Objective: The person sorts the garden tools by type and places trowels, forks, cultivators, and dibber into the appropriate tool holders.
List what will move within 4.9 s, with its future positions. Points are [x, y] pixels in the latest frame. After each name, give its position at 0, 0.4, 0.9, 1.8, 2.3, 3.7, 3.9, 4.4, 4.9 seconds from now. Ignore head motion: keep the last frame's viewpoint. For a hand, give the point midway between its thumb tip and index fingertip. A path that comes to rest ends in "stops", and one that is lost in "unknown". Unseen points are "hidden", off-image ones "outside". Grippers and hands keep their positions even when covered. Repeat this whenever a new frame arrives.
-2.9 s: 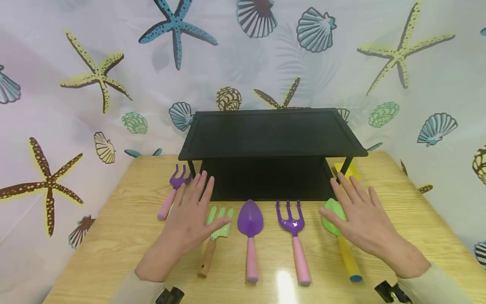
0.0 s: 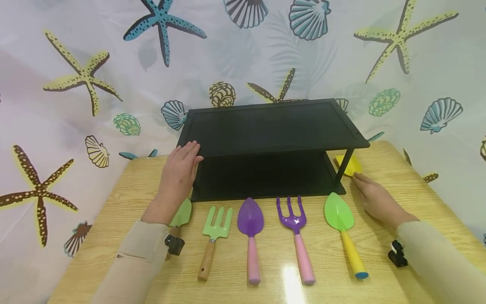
yellow shovel with wooden handle: [354, 171] [355, 171] [359, 165] [378, 134] [374, 111] [325, 114] stops
right hand: [351, 182] [352, 181] [357, 177] [375, 148] [372, 127] [324, 126] [323, 128] [324, 127] [335, 130]

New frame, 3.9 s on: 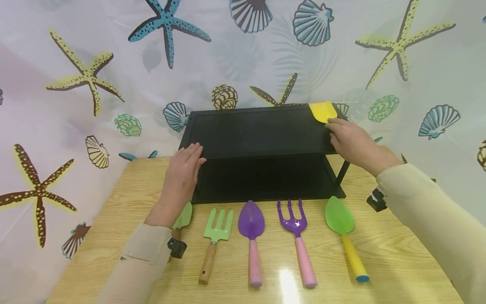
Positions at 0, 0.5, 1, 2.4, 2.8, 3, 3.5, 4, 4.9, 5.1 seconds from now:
right hand: [324, 132] [326, 131] [337, 134] [346, 196] [343, 217] [341, 226] [336, 243] [338, 242] [344, 238] [346, 237]

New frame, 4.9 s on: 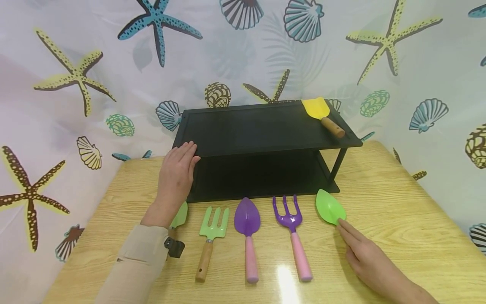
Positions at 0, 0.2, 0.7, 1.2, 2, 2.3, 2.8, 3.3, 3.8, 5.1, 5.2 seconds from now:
green trowel with yellow handle: [338, 222] [339, 221] [342, 211] [347, 198] [328, 169] [319, 156] [306, 136] [293, 124] [279, 120] stops
right hand: [338, 232] [340, 231] [345, 223] [353, 215] [334, 186] [324, 173] [308, 150] [294, 135] [280, 135] [271, 133] [272, 133]

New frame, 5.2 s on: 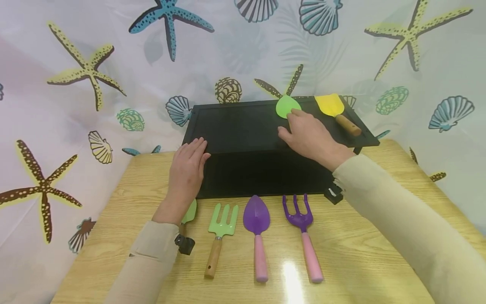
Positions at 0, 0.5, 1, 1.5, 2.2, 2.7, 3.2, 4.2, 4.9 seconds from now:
right hand: [284, 130] [294, 124] [308, 142] [321, 171] [310, 219] [300, 241] [295, 248] [306, 242] [309, 239]

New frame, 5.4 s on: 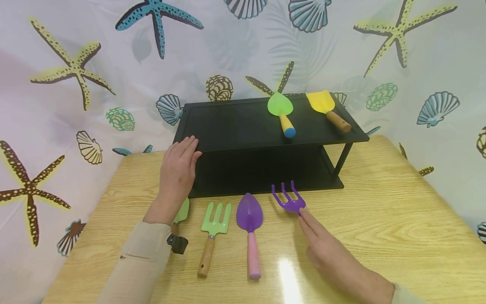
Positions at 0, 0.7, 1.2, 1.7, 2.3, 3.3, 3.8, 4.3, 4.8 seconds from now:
purple fork with pink handle: [298, 210] [308, 177] [313, 165] [314, 160] [312, 158] [311, 158] [313, 161] stops
right hand: [304, 226] [309, 194] [311, 179] [311, 173] [308, 171] [306, 168] [316, 169] [350, 157] [360, 142]

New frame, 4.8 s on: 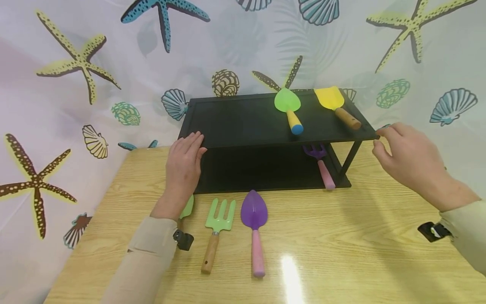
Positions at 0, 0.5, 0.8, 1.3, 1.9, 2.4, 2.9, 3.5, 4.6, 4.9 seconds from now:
purple trowel with pink handle: [255, 226] [255, 226] [255, 226] [255, 226] [255, 226] [255, 226] [255, 226] [255, 226] [257, 220] [252, 213]
right hand: [371, 140] [347, 131] stops

